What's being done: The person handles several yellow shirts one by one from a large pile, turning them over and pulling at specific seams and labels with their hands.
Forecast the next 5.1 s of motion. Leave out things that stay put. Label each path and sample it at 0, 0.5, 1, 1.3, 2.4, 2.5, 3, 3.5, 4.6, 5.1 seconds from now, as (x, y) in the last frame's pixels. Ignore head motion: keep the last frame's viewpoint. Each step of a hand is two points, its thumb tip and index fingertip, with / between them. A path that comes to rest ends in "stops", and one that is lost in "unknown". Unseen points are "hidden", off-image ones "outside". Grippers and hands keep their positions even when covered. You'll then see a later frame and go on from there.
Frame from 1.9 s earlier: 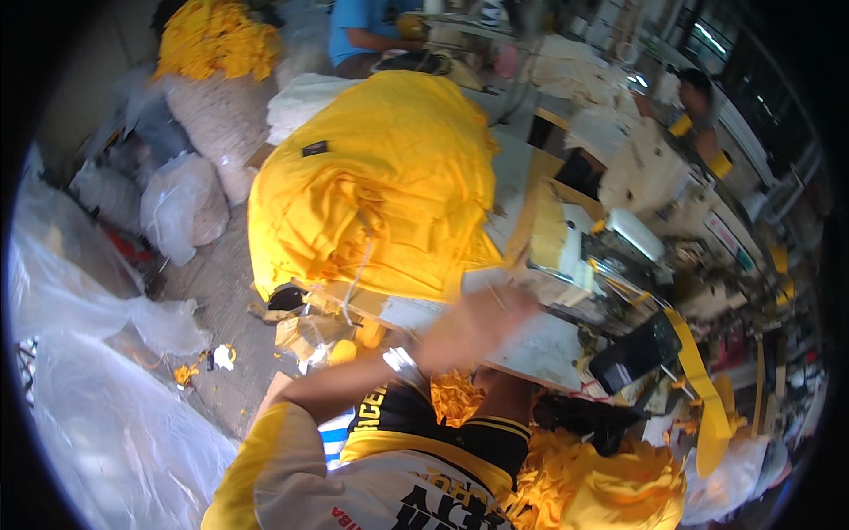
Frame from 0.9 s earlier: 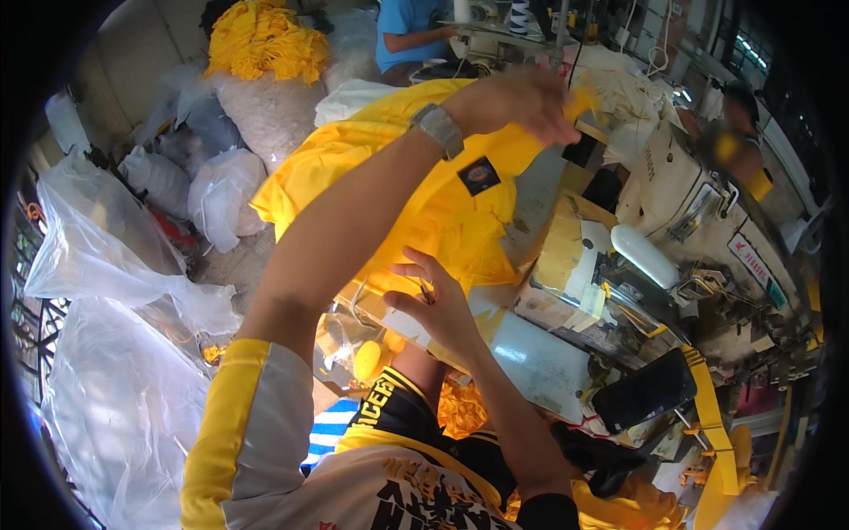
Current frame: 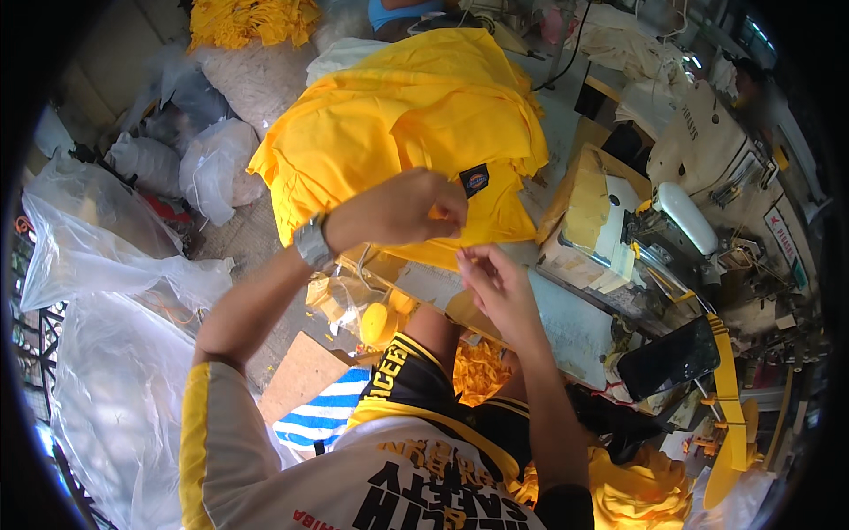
yellow sleeveless shirt: (405, 152) (409, 141) (405, 187) (415, 204) (460, 214) (462, 215) (458, 207) (474, 207) (462, 258) (460, 216)
small metal thread snips: hidden hidden hidden hidden hidden hidden hidden hidden (599, 366) (512, 311)
left hand: (450, 236)/(451, 233) (494, 219)/(491, 216) (509, 155)/(524, 139) (474, 264)/(490, 226) (564, 316)/(599, 321) (563, 324)/(602, 328) (575, 292)/(624, 269) (575, 293)/(626, 262) (573, 271)/(578, 266) (564, 143)/(558, 145)
right hand: (462, 264)/(461, 263) (468, 219)/(463, 226) (394, 318)/(409, 317) (472, 443)/(472, 433) (579, 342)/(572, 334) (579, 330)/(572, 325) (554, 371)/(560, 362) (553, 349)/(558, 338) (587, 356)/(598, 343) (486, 294)/(498, 305)

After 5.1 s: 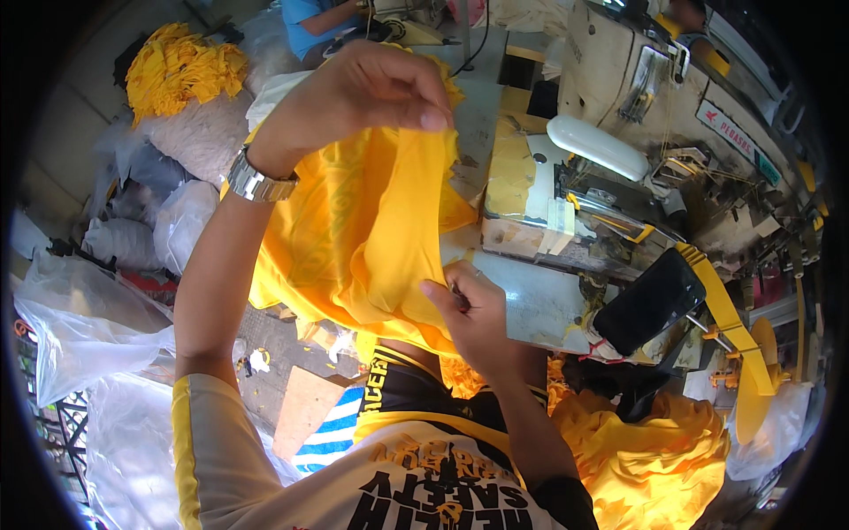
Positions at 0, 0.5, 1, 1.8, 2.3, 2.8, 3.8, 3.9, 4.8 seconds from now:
yellow sleeveless shirt: (365, 225) (412, 223) (424, 251) (433, 235) (461, 250) (465, 228) (429, 190) (430, 190) (420, 233)
small metal thread snips: (459, 298) (588, 389) (536, 346) hidden hidden hidden (563, 290) (564, 290) hidden
left hand: (433, 122)/(430, 126) (565, 206)/(546, 207) (538, 177)/(526, 170) (524, 233)/(559, 203) (524, 174)/(544, 154) (482, 103)/(470, 89) (532, 210)/(543, 196) (535, 204)/(543, 189) (492, 411)/(512, 398)
right hand: (428, 289)/(444, 295) (569, 395)/(565, 386) (508, 344)/(513, 350) (578, 368)/(565, 369) (544, 337)/(534, 337) (541, 277)/(535, 280) (538, 269)/(533, 276) (540, 270)/(536, 278) (517, 286)/(519, 276)

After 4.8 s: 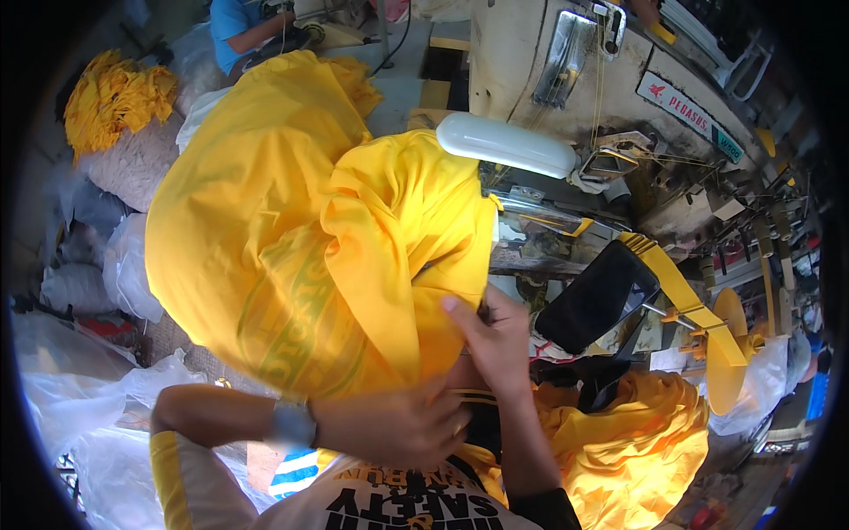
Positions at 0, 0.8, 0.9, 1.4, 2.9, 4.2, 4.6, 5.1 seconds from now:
yellow sleeveless shirt: (338, 258) (357, 246) (359, 259) (336, 221) (339, 256) (378, 277) (387, 252) (385, 239)
small metal thread snips: hidden (518, 293) (521, 288) (503, 300) (529, 265) (497, 334) (519, 323) (518, 313)
left hand: (438, 433)/(457, 418) (420, 162)/(446, 154) (423, 158)/(439, 146) (452, 252)/(488, 233) (348, 231)/(355, 198) (320, 287)/(378, 244) (332, 295)/(360, 278) (333, 269)/(366, 253)
right hand: (447, 302)/(450, 289) (480, 280)/(480, 277) (484, 271)/(483, 262) (466, 285)/(479, 272) (493, 266)/(490, 268) (463, 326)/(461, 327) (483, 314)/(480, 314) (483, 300)/(483, 306)

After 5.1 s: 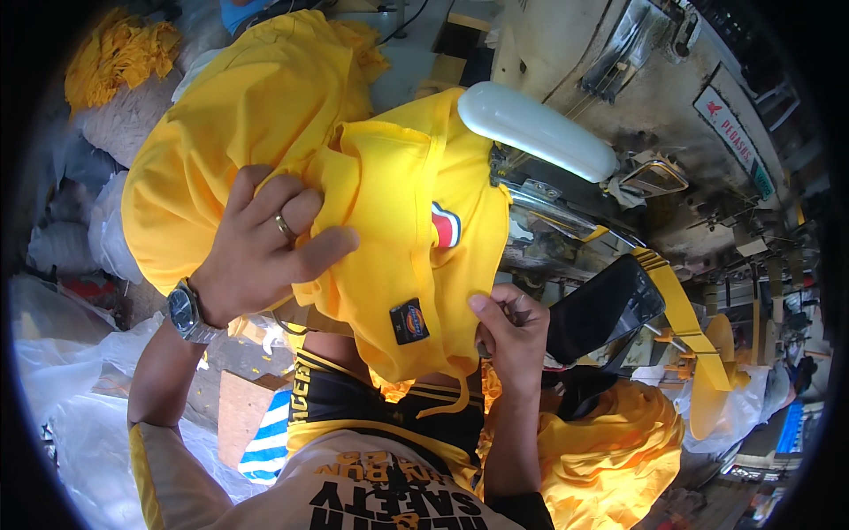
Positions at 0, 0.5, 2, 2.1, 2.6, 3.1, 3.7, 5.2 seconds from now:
yellow sleeveless shirt: (371, 219) (368, 205) (322, 171) (325, 172) (309, 174) (271, 194) (212, 352) (127, 353)
small metal thread snips: (511, 313) hidden (523, 290) (517, 281) (446, 275) (512, 255) hidden hidden
left hand: (311, 249)/(349, 235) (297, 207)/(328, 186) (445, 271)/(464, 248) (446, 257)/(469, 239) (451, 181)/(475, 173) (389, 197)/(407, 165) (251, 475)/(293, 451) unknown
right hand: (474, 295)/(473, 301) (478, 287)/(472, 293) (489, 264)/(505, 243) (490, 255)/(501, 229) (431, 265)/(481, 197) (488, 272)/(515, 236) (286, 407)/(295, 390) (516, 429)/(514, 419)

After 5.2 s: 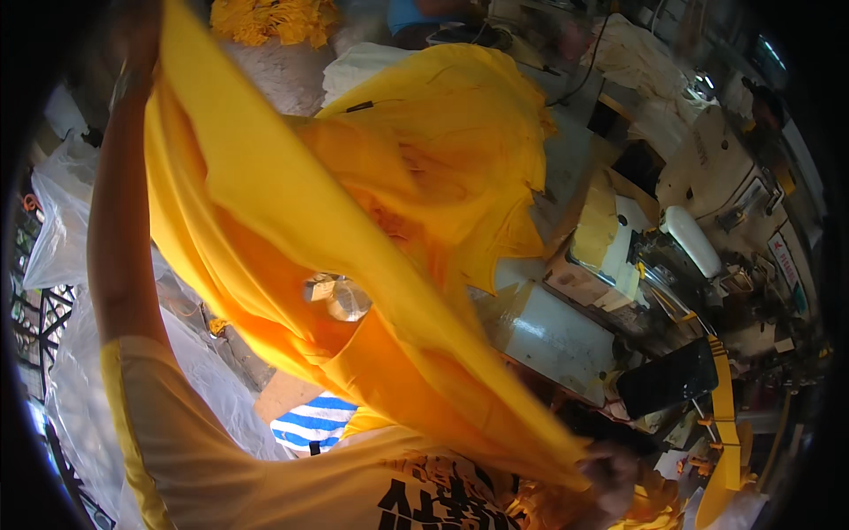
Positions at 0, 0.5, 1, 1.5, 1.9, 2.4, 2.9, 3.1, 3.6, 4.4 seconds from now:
yellow sleeveless shirt: (338, 265) (502, 260) (506, 285) (524, 276) (547, 311) (540, 285) (564, 277) (567, 273) (586, 284) (551, 303)
small metal thread snips: hidden (550, 324) (599, 348) (617, 371) (621, 362) (626, 352) (630, 341) (631, 344) (625, 345) (634, 343)
left hand: (160, 38)/(159, 39) (607, 184)/(613, 175) (631, 266)/(637, 261) (590, 302)/(631, 283) (599, 265)/(631, 236) (473, 298)/(483, 285) (542, 209)/(551, 201) (562, 207)/(568, 196) (605, 138)/(615, 130) (583, 271)/(583, 250)
right hand: (585, 461)/(583, 455) (532, 314)/(539, 300) (579, 335)/(582, 321) (601, 345)/(591, 362) (611, 326)/(602, 339) (606, 324)/(599, 336) (607, 324)/(605, 330) (609, 319)/(608, 319) (600, 324)/(598, 331) (612, 323)/(609, 328)

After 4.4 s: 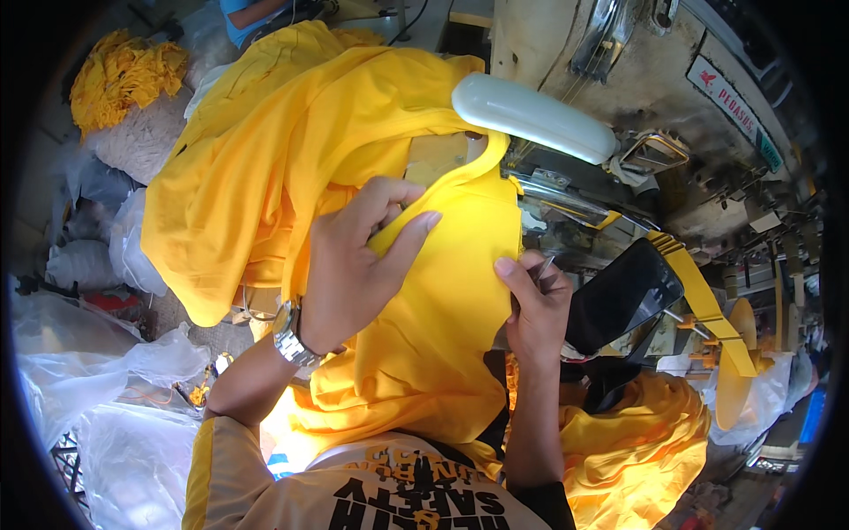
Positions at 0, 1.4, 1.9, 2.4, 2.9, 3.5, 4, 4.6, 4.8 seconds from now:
yellow sleeveless shirt: (405, 272) (375, 245) (374, 199) (352, 180) (317, 166) (308, 176) (270, 219) (303, 240) (399, 315)
small metal thread snips: (541, 273) (533, 281) (527, 277) (520, 274) (513, 271) (547, 315) hidden hidden hidden
left hand: (423, 221)/(413, 196) (256, 253)/(251, 250) (245, 55)/(245, 46) (471, 291)/(486, 275) (462, 201)/(476, 199) (437, 172)/(456, 145) (410, 294)/(450, 249) (400, 283)/(423, 275) (412, 263)/(423, 246)
right hand: (502, 260)/(503, 266) (494, 265)/(494, 269) (500, 275)/(494, 273) (495, 266)/(521, 240) (488, 236)/(509, 203) (500, 293)/(533, 256) (504, 201)/(503, 184) (474, 402)/(477, 372) (731, 485)/(744, 466)

